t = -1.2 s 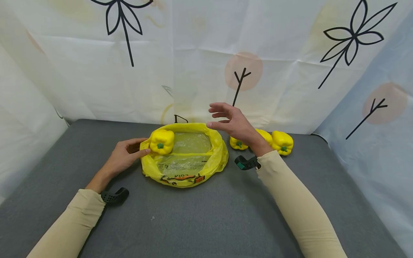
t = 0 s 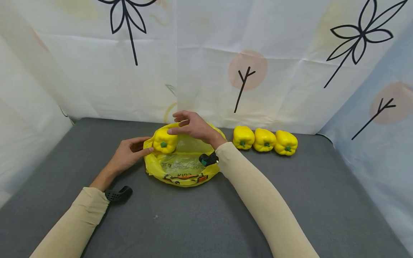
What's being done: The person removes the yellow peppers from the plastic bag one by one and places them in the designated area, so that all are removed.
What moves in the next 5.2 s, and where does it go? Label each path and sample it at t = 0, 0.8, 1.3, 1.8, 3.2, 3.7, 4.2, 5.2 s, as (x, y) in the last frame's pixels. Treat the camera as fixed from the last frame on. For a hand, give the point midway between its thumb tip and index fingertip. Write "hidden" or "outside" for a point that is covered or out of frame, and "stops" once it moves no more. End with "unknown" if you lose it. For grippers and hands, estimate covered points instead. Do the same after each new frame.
yellow bell pepper: (165, 140) (165, 140) (166, 140) (169, 137) (204, 137) (230, 136) (255, 134) (285, 133)
right hand: (170, 123) (164, 134) (164, 136) (167, 134) (204, 134) (230, 135) (256, 132) (289, 130)

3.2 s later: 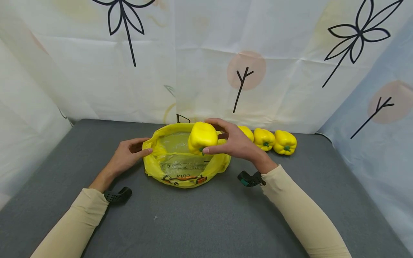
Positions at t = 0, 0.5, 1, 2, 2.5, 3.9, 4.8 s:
yellow bell pepper: (203, 138) (228, 136) (254, 134) (284, 132) (303, 130) (309, 149) (306, 146)
right hand: (203, 135) (229, 135) (255, 132) (288, 129) (309, 127) (311, 144) (309, 143)

